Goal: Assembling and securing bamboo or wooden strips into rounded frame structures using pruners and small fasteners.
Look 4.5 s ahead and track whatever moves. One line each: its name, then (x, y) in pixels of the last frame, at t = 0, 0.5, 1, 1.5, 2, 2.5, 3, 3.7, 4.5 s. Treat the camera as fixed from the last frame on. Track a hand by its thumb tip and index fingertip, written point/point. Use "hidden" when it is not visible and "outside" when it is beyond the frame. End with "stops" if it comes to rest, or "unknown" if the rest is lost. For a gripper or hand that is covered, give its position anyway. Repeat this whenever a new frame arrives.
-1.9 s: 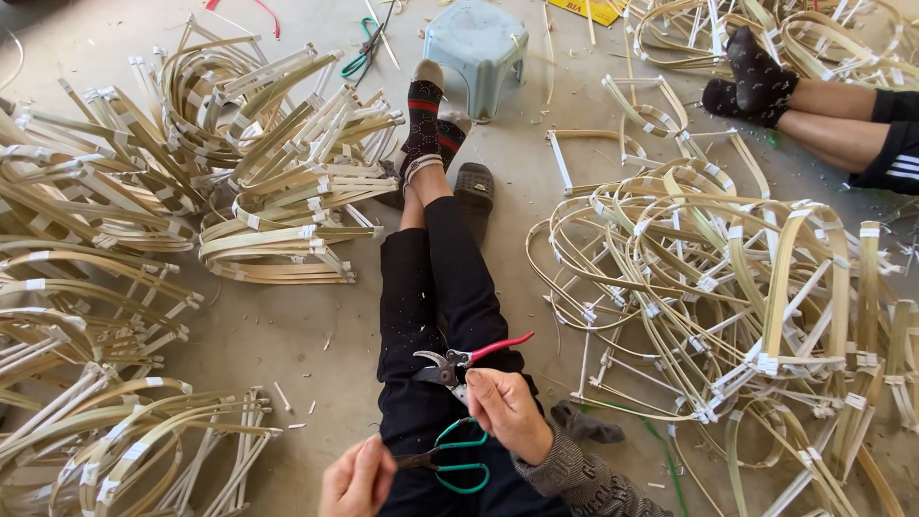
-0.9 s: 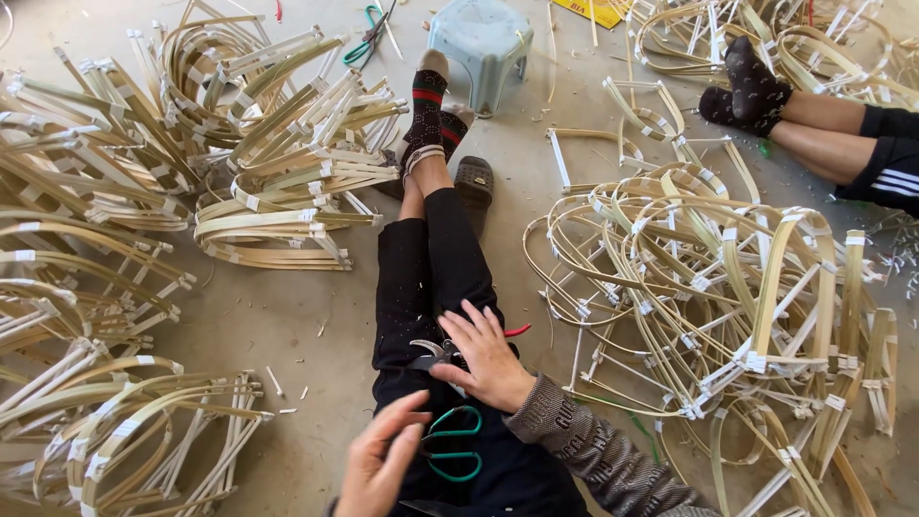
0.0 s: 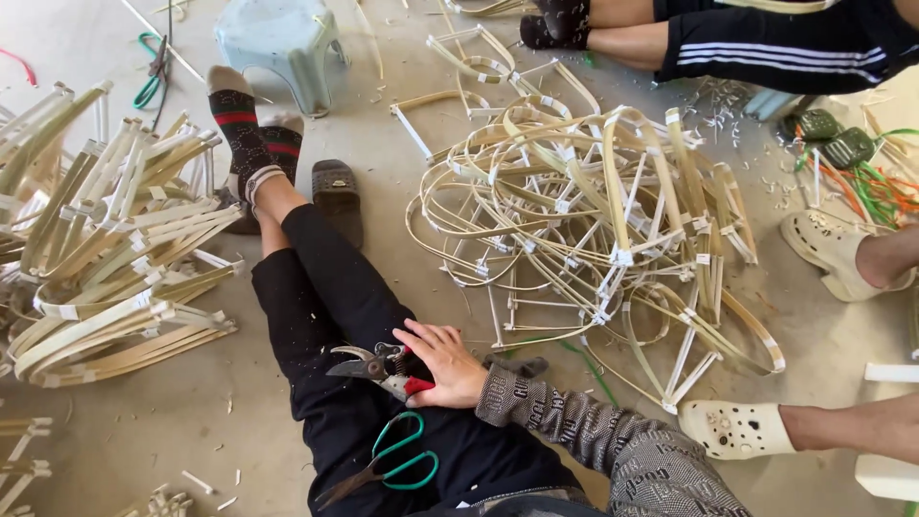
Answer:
red-handled pruning shears: (388, 371) (419, 334) (381, 346) (370, 362) (392, 366) (409, 348) (399, 318) (339, 410) (351, 415)
D-shaped bamboo frame pair: hidden hidden hidden (30, 490) (329, 346) (343, 353) (283, 396) (204, 467) (293, 399)
right hand: (409, 407)/(395, 331) (425, 359)/(404, 316) (381, 372)/(361, 351) (367, 393)/(343, 369) (367, 354)/(353, 341) (378, 342)/(361, 324) (366, 371)/(363, 333) (346, 452)/(318, 385) (436, 418)/(426, 411)

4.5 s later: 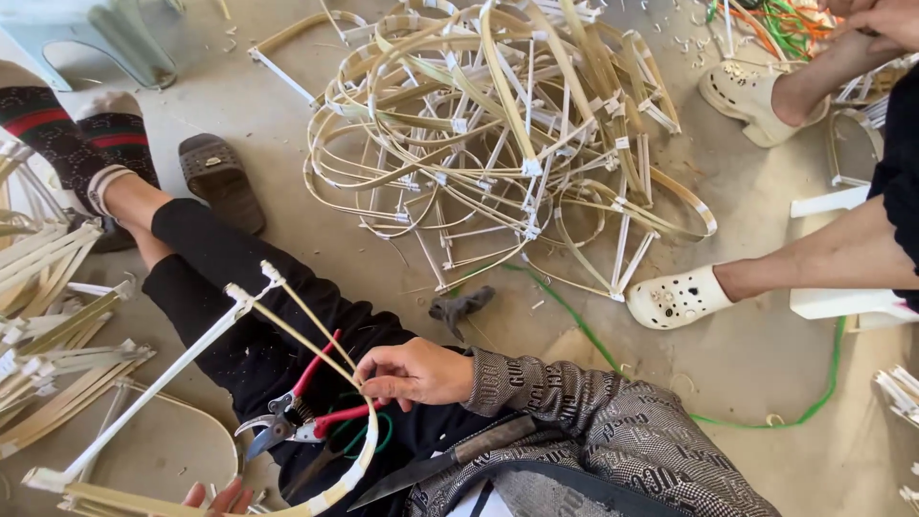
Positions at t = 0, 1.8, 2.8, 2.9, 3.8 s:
D-shaped bamboo frame pair: (161, 438) (161, 438) (138, 455) (112, 480) (213, 398)
left hand: (207, 503)/(195, 484) outside (220, 466)/(217, 463) (192, 491)/(190, 488) outside
right hand: (367, 389)/(359, 383) (549, 168)/(545, 146) (296, 455)/(281, 453) (297, 443)/(283, 441) (268, 439)/(259, 433)

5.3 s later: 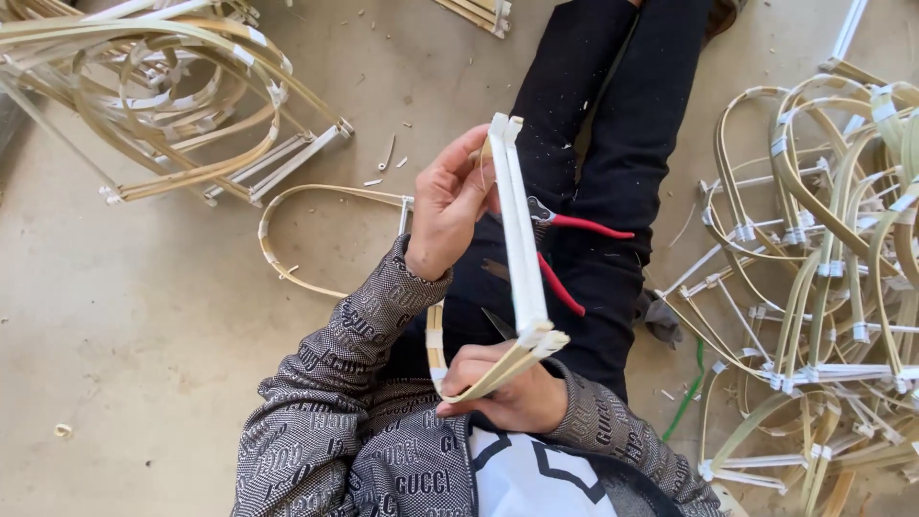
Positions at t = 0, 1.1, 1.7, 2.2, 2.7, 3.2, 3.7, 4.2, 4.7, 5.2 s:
red-handled pruning shears: (553, 237) (643, 256) (607, 280) (575, 298) (586, 274) (616, 236) (577, 244) (691, 277) (665, 315) (640, 310)
D-shaped bamboo frame pair: (495, 280) (453, 377) (467, 368) (472, 378) (476, 369) (565, 238) (530, 317) (530, 369) (512, 379) (509, 382)
left hand: (493, 167)/(497, 128) (502, 270)/(521, 251) (509, 267)/(531, 248) (512, 281)/(545, 262) (514, 274)/(541, 259) (513, 263)/(574, 233) (552, 275)/(575, 231) (573, 253)/(597, 232) (569, 270)/(588, 260) (563, 278)/(583, 270)
right hand: (443, 416)/(450, 394) (628, 260)/(660, 215) (602, 297)/(625, 239) (574, 319)/(583, 251) (578, 284)/(589, 264) (566, 262)/(566, 250) (531, 272)/(533, 244) (659, 284)/(714, 235) (630, 317)/(643, 282) (617, 315)/(628, 282)

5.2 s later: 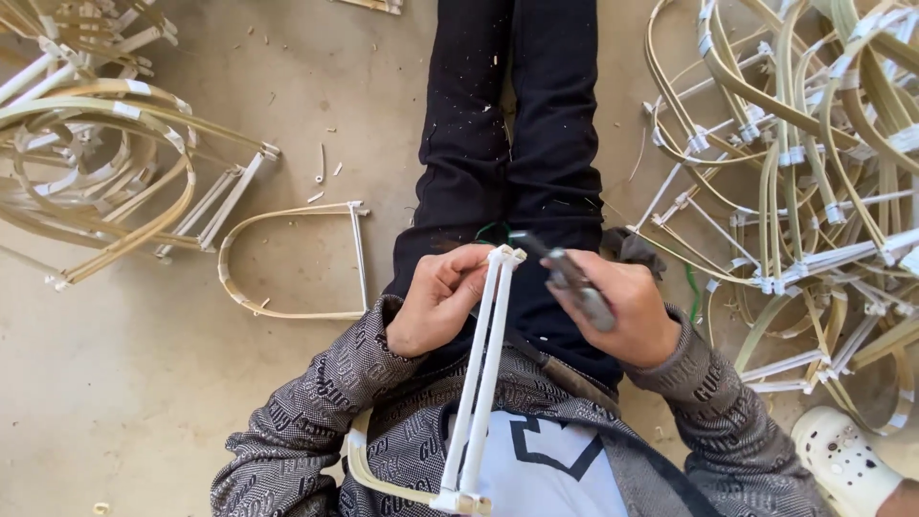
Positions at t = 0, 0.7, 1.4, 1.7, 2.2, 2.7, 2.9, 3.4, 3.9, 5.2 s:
red-handled pruning shears: (574, 283) (550, 280) (563, 282) (559, 265) (530, 276) (567, 191) (538, 189) (523, 193) stops
D-shaped bamboo frame pair: (448, 395) (452, 391) (444, 395) (442, 382) (439, 396) (429, 264) (435, 208) (522, 199) (471, 236) hidden
left hand: (493, 269)/(513, 255) (492, 270)/(510, 255) (486, 266)/(506, 254) (479, 263)/(496, 238) (476, 272)/(496, 256) (378, 176)/(384, 134) (319, 161)/(321, 115) (465, 326)/(491, 259) (459, 186)/(460, 123) (337, 230)/(338, 200)
right hand: (556, 291)/(557, 256) (543, 280)/(545, 250) (541, 287)/(536, 256) (546, 281)/(549, 227) (530, 288)/(525, 223) (541, 227)/(576, 155) (531, 264)/(560, 175) (550, 229)/(538, 209) (510, 264)/(494, 244) (836, 238)/(815, 218)

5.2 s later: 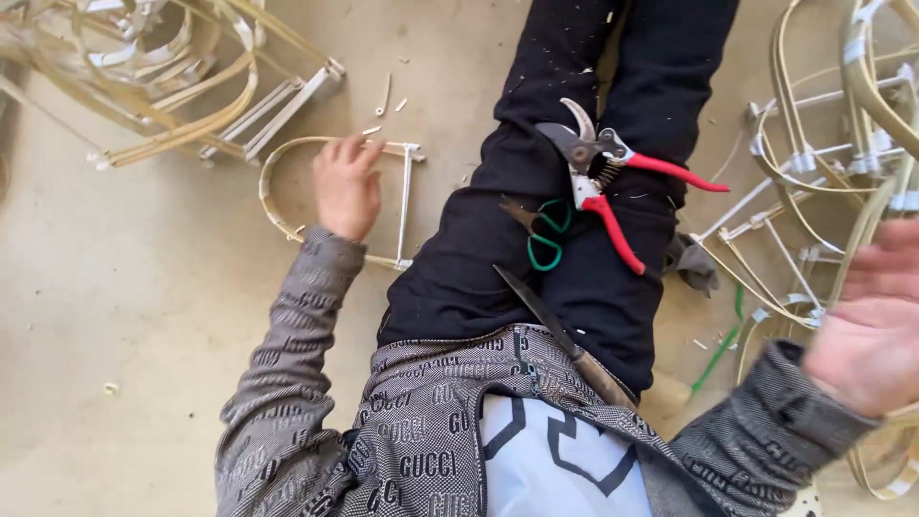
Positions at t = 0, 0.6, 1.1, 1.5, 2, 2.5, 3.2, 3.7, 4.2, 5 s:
red-handled pruning shears: (603, 165) (603, 165) (603, 165) (603, 165) (603, 165) (583, 163) (562, 269) (569, 270) (655, 206) (645, 199)
D-shaped bamboo frame pair: (342, 201) (278, 197) (423, 337) (449, 435) (445, 439) (431, 359) (453, 365) (455, 379) (510, 185) (523, 298)
left hand: (374, 170)/(381, 138) (275, 102)/(287, 76) (487, 249)/(513, 238) (515, 342)/(534, 328) (518, 347)/(531, 342) (490, 252)/(513, 225) (502, 257)/(525, 226) (511, 267)/(537, 244) (372, 132)/(355, 70) (517, 354)/(556, 355)
right hand: outside/(904, 253) (593, 240)/(599, 196) (563, 267)/(561, 228) (544, 347)/(563, 345) (540, 352)/(549, 363) (579, 220)/(617, 136) (570, 290)/(572, 224) (563, 275)/(574, 229) (590, 254)/(600, 213) (572, 221)/(587, 191)

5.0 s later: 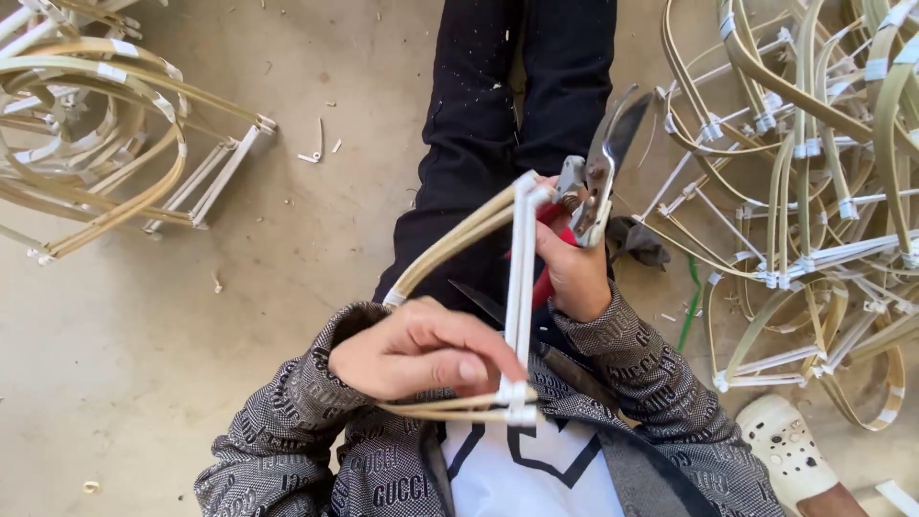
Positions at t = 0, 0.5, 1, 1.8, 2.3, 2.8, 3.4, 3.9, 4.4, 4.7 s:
red-handled pruning shears: (586, 194) (582, 221) (600, 275) (578, 275) (561, 253) (549, 256) (570, 158) (517, 144) stops
D-shaped bamboo frame pair: (474, 302) (452, 360) (437, 376) (442, 379) (440, 367) (433, 368) (378, 267) (470, 158) (563, 179) (583, 196)
left hand: (474, 356)/(512, 353) (499, 247)/(519, 204) (494, 252)/(518, 228) (498, 257)/(521, 239) (487, 249)/(509, 214) (489, 256)/(513, 226) (411, 188)/(434, 162) (342, 155)/(336, 90) (504, 295)/(506, 200) (506, 227)/(528, 188)
right hand: (523, 223)/(533, 193) (527, 260)/(534, 218) (557, 274)/(567, 259) (558, 269)/(566, 255) (550, 268)/(559, 209) (546, 266)/(549, 200) (541, 196)/(580, 151) (579, 222)/(568, 175) (593, 202)/(583, 174) (576, 215)/(572, 193)

